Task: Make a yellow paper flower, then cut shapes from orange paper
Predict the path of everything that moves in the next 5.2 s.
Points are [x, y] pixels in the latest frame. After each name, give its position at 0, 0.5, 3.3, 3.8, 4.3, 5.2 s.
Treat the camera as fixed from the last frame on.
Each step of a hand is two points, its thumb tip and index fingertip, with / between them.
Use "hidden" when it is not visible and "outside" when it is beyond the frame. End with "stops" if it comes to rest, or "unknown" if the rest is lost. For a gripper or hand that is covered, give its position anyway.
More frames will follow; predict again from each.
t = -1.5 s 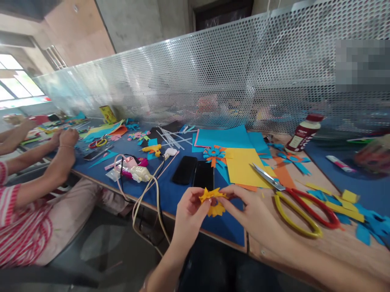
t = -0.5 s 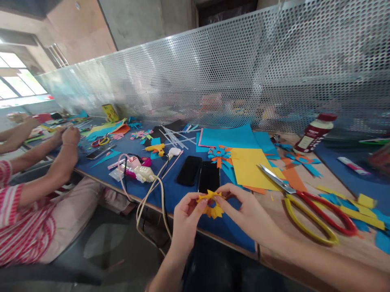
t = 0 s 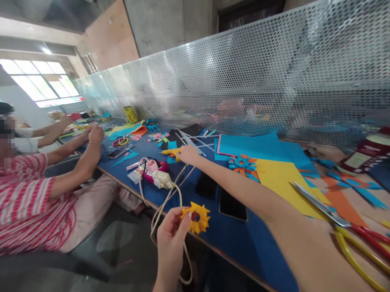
yellow paper flower: [196, 217] [183, 215] [238, 221] [236, 229] [231, 219] outside
yellow hot glue gun: [173, 152] [165, 131] hidden [201, 150] [200, 153] [199, 162]
left hand: [188, 213]/[188, 210] [174, 212]/[174, 207] [224, 223]/[231, 218] [220, 228]/[225, 222] [218, 218]/[219, 212] [325, 291]/[333, 291]
right hand: [177, 153]/[181, 157] [168, 141]/[167, 140] unknown

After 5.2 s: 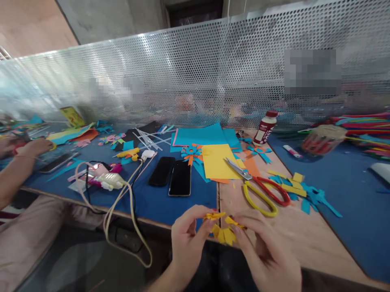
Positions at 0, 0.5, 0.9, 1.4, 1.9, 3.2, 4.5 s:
yellow paper flower: [222, 228] [222, 227] [221, 225] [219, 226] [219, 227] [219, 229] [227, 247]
left hand: [211, 219]/[214, 216] [210, 221]/[217, 218] [211, 221]/[219, 219] [214, 219]/[216, 217] [216, 216]/[215, 217] [216, 218]/[215, 218] [218, 241]/[229, 240]
right hand: [237, 227]/[233, 225] [238, 227]/[230, 223] [237, 225]/[229, 225] [233, 220]/[228, 223] [232, 218]/[226, 221] [228, 223]/[227, 219] [239, 244]/[236, 244]

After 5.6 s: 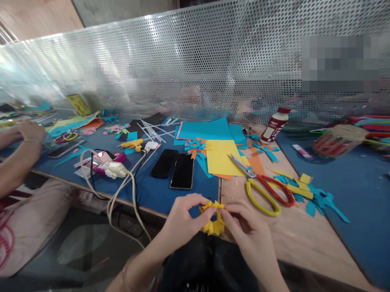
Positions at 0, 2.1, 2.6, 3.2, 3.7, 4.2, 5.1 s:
yellow paper flower: [213, 218] [209, 192] [207, 193] [209, 198] [209, 203] [203, 205] [195, 193]
left hand: [213, 208]/[212, 211] [203, 187]/[197, 195] [203, 188]/[199, 196] [203, 192]/[199, 198] [205, 196]/[200, 203] [209, 201]/[204, 199] [195, 186]/[191, 186]

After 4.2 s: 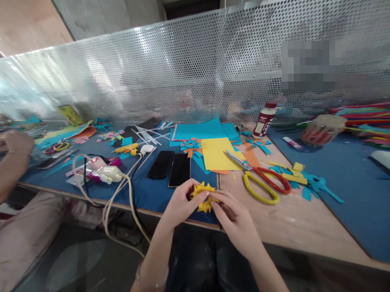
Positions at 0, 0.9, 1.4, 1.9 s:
yellow paper flower: [203, 197] [194, 187] [188, 187] [204, 202]
large scissors with red and yellow handles: [256, 174] [254, 172] [254, 172] [262, 166]
left hand: [208, 193]/[204, 192] [193, 179]/[190, 180] [191, 181]/[187, 180] [205, 206]/[213, 206]
right hand: [214, 202]/[207, 196] [265, 183]/[263, 187] [260, 181]/[271, 183] [265, 177]/[261, 166]

